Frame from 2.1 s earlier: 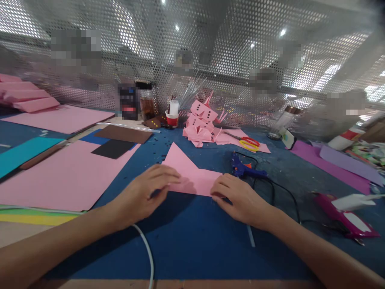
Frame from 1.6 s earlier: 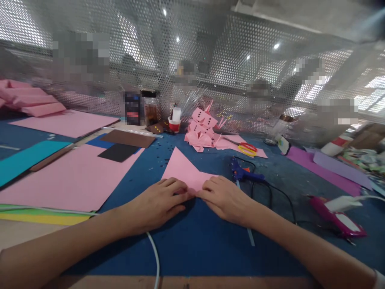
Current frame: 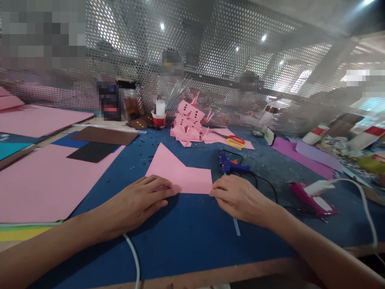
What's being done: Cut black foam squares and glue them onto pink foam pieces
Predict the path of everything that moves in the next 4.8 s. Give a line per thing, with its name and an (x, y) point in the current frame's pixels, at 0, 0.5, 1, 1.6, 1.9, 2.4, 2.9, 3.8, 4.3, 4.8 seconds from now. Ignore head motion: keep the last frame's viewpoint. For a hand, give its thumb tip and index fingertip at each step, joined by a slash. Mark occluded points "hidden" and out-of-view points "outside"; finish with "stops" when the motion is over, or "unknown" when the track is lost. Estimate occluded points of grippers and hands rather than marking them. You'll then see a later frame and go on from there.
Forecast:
left hand: (165, 201)/(181, 193) (159, 198)/(173, 193) (148, 193)/(156, 191) (145, 192)/(153, 188) (144, 190)/(153, 187) (144, 190)/(148, 191) (145, 188)/(147, 188) (152, 152)/(159, 147) (176, 149)/(181, 150) (185, 145)/(182, 150)
right hand: (218, 198)/(213, 199) (222, 199)/(216, 199) (222, 199)/(215, 199) (222, 197)/(215, 200) (222, 197)/(216, 200) (222, 197)/(215, 200) (208, 178)/(203, 177) (204, 165)/(198, 165) (215, 150)/(207, 150) (225, 141)/(217, 141)

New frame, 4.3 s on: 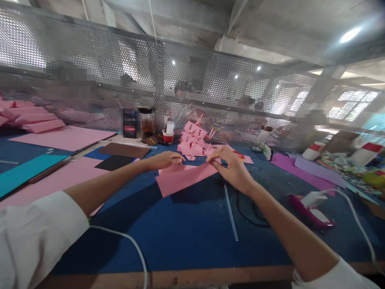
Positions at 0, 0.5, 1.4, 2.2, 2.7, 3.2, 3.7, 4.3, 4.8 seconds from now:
pink paper sheet with triangular fold: (183, 177) (179, 175) (153, 205) (165, 215) (170, 210) (167, 211) (164, 211) (164, 207) (164, 208)
left hand: (182, 161)/(186, 162) (190, 157)/(187, 161) (160, 181)/(161, 179) (179, 206)/(190, 190) (173, 202)/(185, 186) (177, 196)/(185, 184) (174, 196)/(185, 183) (184, 191)/(191, 179) (184, 191)/(191, 178)
right hand: (214, 161)/(208, 161) (221, 153)/(215, 153) (202, 170)/(196, 170) (202, 168)/(198, 172) (204, 172)/(199, 166) (202, 172)/(200, 166) (204, 170)/(199, 168) (205, 175)/(200, 175) (206, 177)/(199, 176)

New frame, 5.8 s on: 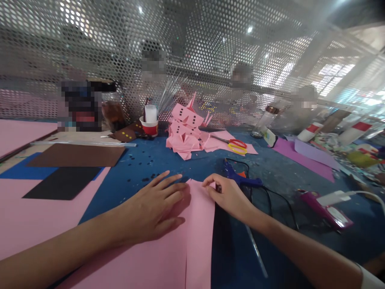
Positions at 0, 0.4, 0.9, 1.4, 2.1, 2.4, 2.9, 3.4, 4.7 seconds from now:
pink paper strip: (200, 233) (197, 232) (210, 226) (208, 228) (208, 229) (208, 229) (208, 230) (208, 228) (211, 222)
left hand: (181, 221)/(189, 195) (181, 221)/(189, 195) (180, 222)/(191, 195) (180, 220)/(192, 194) (180, 220)/(192, 194) (179, 220)/(192, 195) (179, 220)/(192, 194) (180, 221)/(193, 199) (181, 227)/(194, 203)

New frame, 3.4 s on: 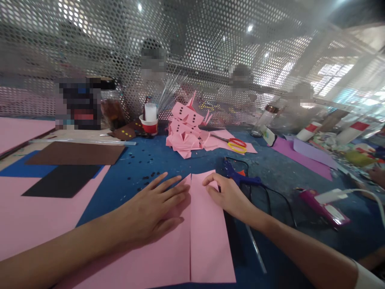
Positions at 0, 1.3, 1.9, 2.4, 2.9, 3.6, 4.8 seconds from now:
pink paper sheet with triangular fold: (161, 249) (163, 251) (163, 252) (163, 253) (166, 240) stops
pink paper strip: (208, 226) (210, 220) (210, 221) (210, 222) (211, 213) stops
left hand: (180, 219)/(193, 197) (181, 224)/(194, 201) (181, 225)/(194, 203) (180, 224)/(193, 203) (182, 230)/(196, 206) (183, 231)/(196, 208) (182, 233)/(196, 209)
right hand: (211, 187)/(205, 185) (210, 192)/(203, 190) (212, 195)/(203, 195) (212, 195)/(203, 195) (210, 187)/(206, 186) (210, 194)/(203, 191) (215, 202)/(206, 201)

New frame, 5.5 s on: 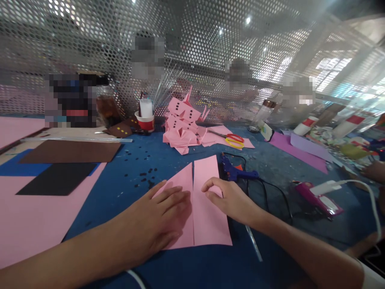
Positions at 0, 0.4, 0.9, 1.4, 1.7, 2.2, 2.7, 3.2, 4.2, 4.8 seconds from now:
pink paper sheet with triangular fold: (165, 221) (166, 221) (163, 211) (165, 211) (164, 210) (164, 211) (165, 207) (165, 207) (165, 204) (164, 202)
pink paper strip: (209, 202) (209, 203) (209, 198) (209, 198) (209, 198) (209, 200) (210, 193) (210, 196) (209, 190) (209, 188)
left hand: (180, 230)/(196, 207) (176, 229)/(195, 207) (180, 233)/(196, 211) (181, 234)/(197, 209) (181, 235)/(197, 211) (178, 236)/(196, 210) (179, 232)/(197, 207) (179, 233)/(195, 208) (181, 227)/(196, 209) (181, 225)/(197, 215)
right hand: (210, 192)/(204, 191) (213, 194)/(204, 192) (210, 191)/(203, 191) (212, 195)/(203, 194) (212, 195)/(204, 195) (213, 196)/(204, 196) (212, 189)/(206, 188) (214, 196)/(205, 197) stops

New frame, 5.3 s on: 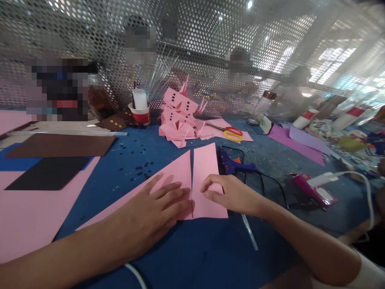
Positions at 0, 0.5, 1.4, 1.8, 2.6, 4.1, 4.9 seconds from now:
pink paper strip: (207, 181) (208, 183) (209, 182) (209, 182) (208, 182) (211, 128) (211, 128)
left hand: (176, 217)/(195, 209) (175, 220)/(193, 216) (169, 220)/(194, 215) (171, 224)/(195, 217) (170, 225)/(195, 219) (170, 228)/(184, 210) (167, 226)/(178, 210)
right hand: (209, 193)/(202, 192) (209, 198)/(202, 194) (213, 201)/(204, 198) (211, 202)/(205, 198) (214, 204)/(206, 200) (215, 121)/(212, 125) (198, 126)/(197, 128)

